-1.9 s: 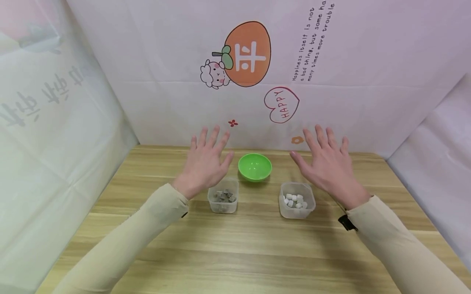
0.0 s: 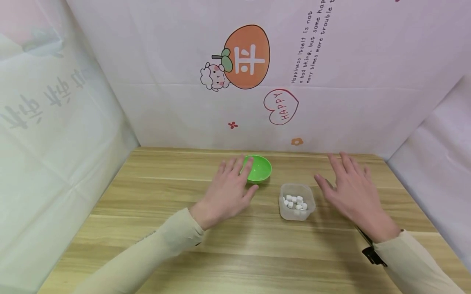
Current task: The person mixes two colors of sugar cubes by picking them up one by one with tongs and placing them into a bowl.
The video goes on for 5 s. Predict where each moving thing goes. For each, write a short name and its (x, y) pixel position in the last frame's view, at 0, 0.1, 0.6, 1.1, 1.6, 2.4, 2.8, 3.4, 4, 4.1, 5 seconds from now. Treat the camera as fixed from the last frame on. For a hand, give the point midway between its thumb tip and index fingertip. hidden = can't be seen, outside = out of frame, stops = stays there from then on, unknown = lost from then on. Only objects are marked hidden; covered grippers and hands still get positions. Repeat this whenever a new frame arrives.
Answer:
metal tongs with dark grip: hidden hidden (354, 216) (354, 216) (354, 216) (354, 214) (354, 214) (353, 214) (355, 216) (355, 216) (359, 193)
left hand: (260, 172) (261, 174) (270, 181) (275, 186) (284, 193) (293, 198) (294, 201) (296, 203) (294, 204) stops
right hand: (328, 165) (329, 166) (335, 173) (344, 187) (355, 202) (361, 221) (362, 222) (362, 223) (364, 226) (364, 226) (374, 194)

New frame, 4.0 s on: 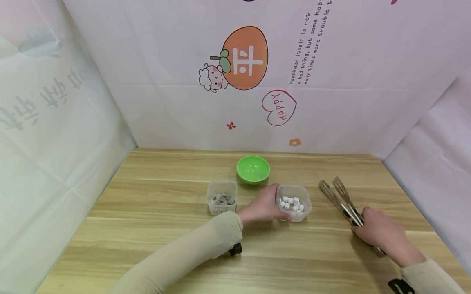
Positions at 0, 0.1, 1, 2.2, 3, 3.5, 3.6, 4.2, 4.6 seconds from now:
metal tongs with dark grip: (352, 216) (352, 215) (356, 193) (368, 178) (368, 175) (367, 175) (365, 177) (357, 172) (352, 170)
right hand: (362, 226) (362, 226) (372, 194) (382, 166) (368, 170) (362, 174) (361, 176) (354, 171) (349, 170)

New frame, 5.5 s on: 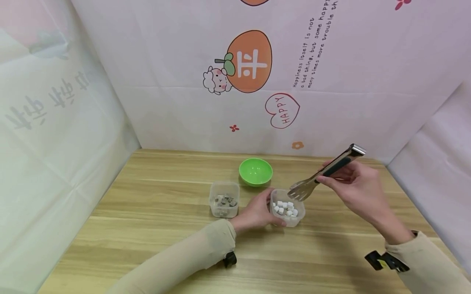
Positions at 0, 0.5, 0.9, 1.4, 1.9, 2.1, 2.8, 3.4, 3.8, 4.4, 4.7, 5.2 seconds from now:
metal tongs with dark grip: (327, 171) (319, 175) (312, 177) (308, 179) (304, 180) (304, 179) (305, 178) (309, 175) (311, 174) (316, 167) (318, 160) (313, 152)
right hand: (326, 174) (318, 176) (313, 177) (308, 179) (304, 180) (304, 180) (305, 178) (309, 176) (312, 174) (318, 168) (318, 161) (313, 151)

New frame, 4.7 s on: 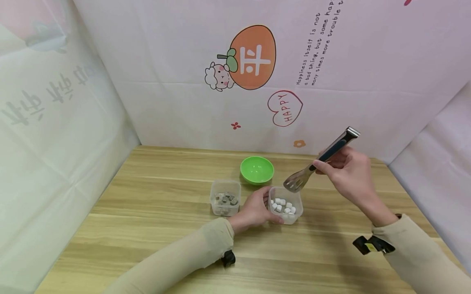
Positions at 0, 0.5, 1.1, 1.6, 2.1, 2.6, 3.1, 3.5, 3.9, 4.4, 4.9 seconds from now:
metal tongs with dark grip: (322, 159) (316, 151) (299, 146) (286, 144) (278, 145) (278, 145) (296, 142) (305, 148) (307, 160) (298, 172) (289, 177)
right hand: (321, 160) (317, 151) (300, 143) (287, 141) (280, 145) (281, 143) (297, 136) (307, 143) (308, 158) (300, 172) (292, 177)

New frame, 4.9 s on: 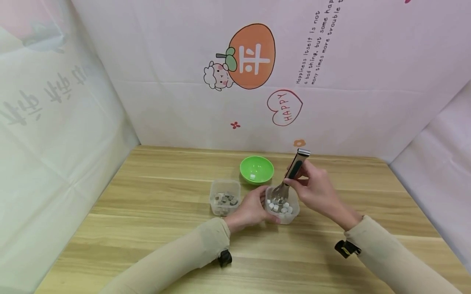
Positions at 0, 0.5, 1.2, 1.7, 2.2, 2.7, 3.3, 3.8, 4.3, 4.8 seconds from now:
metal tongs with dark grip: (289, 176) (287, 176) (285, 180) (288, 176) (282, 177) (284, 176) (291, 175) (291, 175) (296, 172) (305, 161)
right hand: (292, 177) (289, 177) (287, 181) (289, 177) (285, 178) (286, 176) (293, 175) (292, 176) (298, 172) (306, 159)

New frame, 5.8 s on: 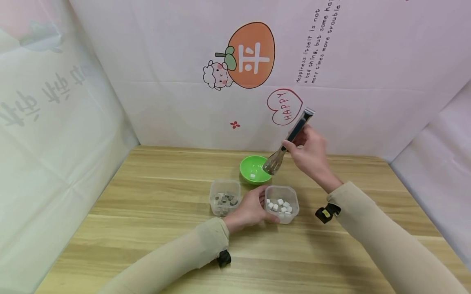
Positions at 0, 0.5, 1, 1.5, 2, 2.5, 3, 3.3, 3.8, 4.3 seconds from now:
metal tongs with dark grip: (289, 141) (277, 141) (272, 144) (277, 145) (299, 143) (309, 157) (297, 175) (291, 181) (287, 180) (294, 173)
white sugar cube: (264, 167) (258, 167) (257, 170) stops
right hand: (291, 137) (279, 139) (275, 143) (278, 141) (300, 141) (309, 155) (299, 176) (293, 182) (290, 178) (295, 173)

